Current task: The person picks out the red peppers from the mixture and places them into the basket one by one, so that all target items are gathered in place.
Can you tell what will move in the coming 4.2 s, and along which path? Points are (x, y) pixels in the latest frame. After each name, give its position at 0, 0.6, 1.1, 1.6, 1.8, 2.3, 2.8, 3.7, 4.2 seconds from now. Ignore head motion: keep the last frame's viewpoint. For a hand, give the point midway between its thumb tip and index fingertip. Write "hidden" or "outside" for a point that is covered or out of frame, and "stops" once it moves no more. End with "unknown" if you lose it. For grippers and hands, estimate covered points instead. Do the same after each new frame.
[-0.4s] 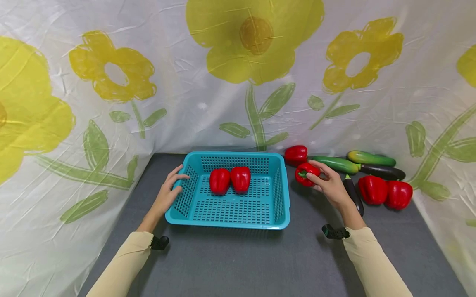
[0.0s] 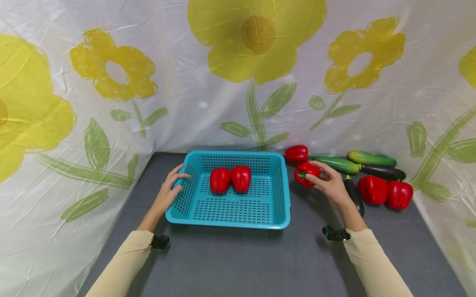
red bell pepper: (307, 174) (307, 170) (306, 166) (301, 162) (298, 161) (287, 159) (280, 158) (262, 163) (257, 166)
right hand: (299, 168) (299, 168) (299, 167) (294, 163) (291, 162) (282, 158) (272, 159) (257, 158) (252, 158)

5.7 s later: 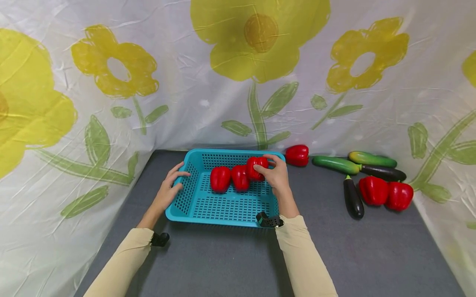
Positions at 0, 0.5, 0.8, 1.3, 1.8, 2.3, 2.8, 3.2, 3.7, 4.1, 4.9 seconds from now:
red bell pepper: (257, 168) (262, 176) (265, 187) stops
right hand: (252, 160) (256, 158) (258, 153) (261, 151) (269, 152) (279, 156) (288, 163) (297, 166) (319, 171) (338, 172) (372, 177)

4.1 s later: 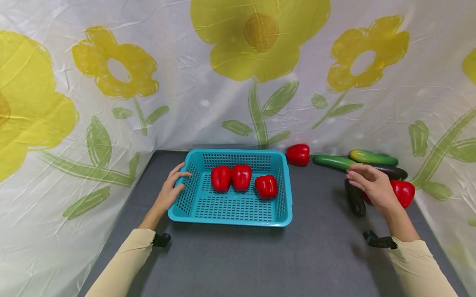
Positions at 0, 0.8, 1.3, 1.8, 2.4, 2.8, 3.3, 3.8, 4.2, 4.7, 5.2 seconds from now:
red bell pepper: (403, 193) (403, 193) (403, 193) (403, 193) (402, 194) (402, 194) (407, 189) (407, 180) (393, 174) (372, 171) (345, 171)
right hand: (339, 171) (373, 175) (387, 174) (391, 177) (386, 184) (385, 184) (391, 179) (394, 170) (381, 165) (362, 163) (335, 163)

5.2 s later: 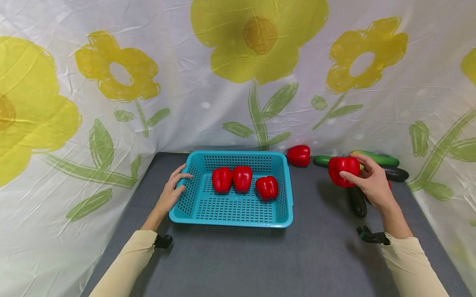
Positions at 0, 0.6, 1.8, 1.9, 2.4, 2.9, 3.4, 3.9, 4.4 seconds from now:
red bell pepper: (344, 171) (325, 165) (294, 162) (291, 162) (275, 161) (260, 164) (246, 171) (234, 177) (219, 184)
right hand: (336, 164) (317, 158) (287, 155) (284, 155) (270, 155) (255, 158) (240, 163) (228, 170) (213, 175)

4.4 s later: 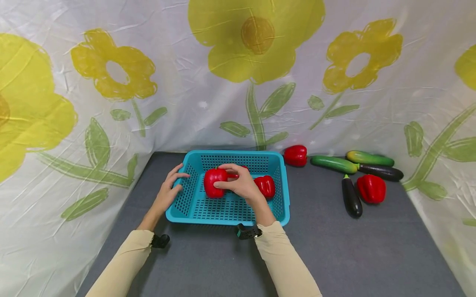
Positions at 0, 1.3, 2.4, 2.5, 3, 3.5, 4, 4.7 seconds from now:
red bell pepper: (216, 183) (196, 200) stops
right hand: (211, 175) (195, 187) (209, 177) (212, 177) (223, 177) (242, 176) (271, 177) (311, 179)

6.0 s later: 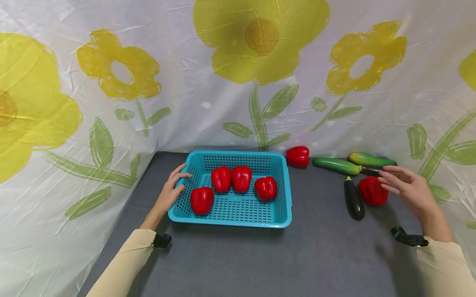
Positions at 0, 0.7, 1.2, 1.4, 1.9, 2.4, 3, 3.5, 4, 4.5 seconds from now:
red bell pepper: (373, 191) (373, 191) (373, 191) (373, 191) (373, 190) (377, 183) (370, 180) (357, 178) (345, 175) (329, 172)
right hand: (372, 173) (376, 173) (363, 179) (361, 181) (361, 181) (367, 175) (361, 172) (347, 171) (335, 168) (320, 165)

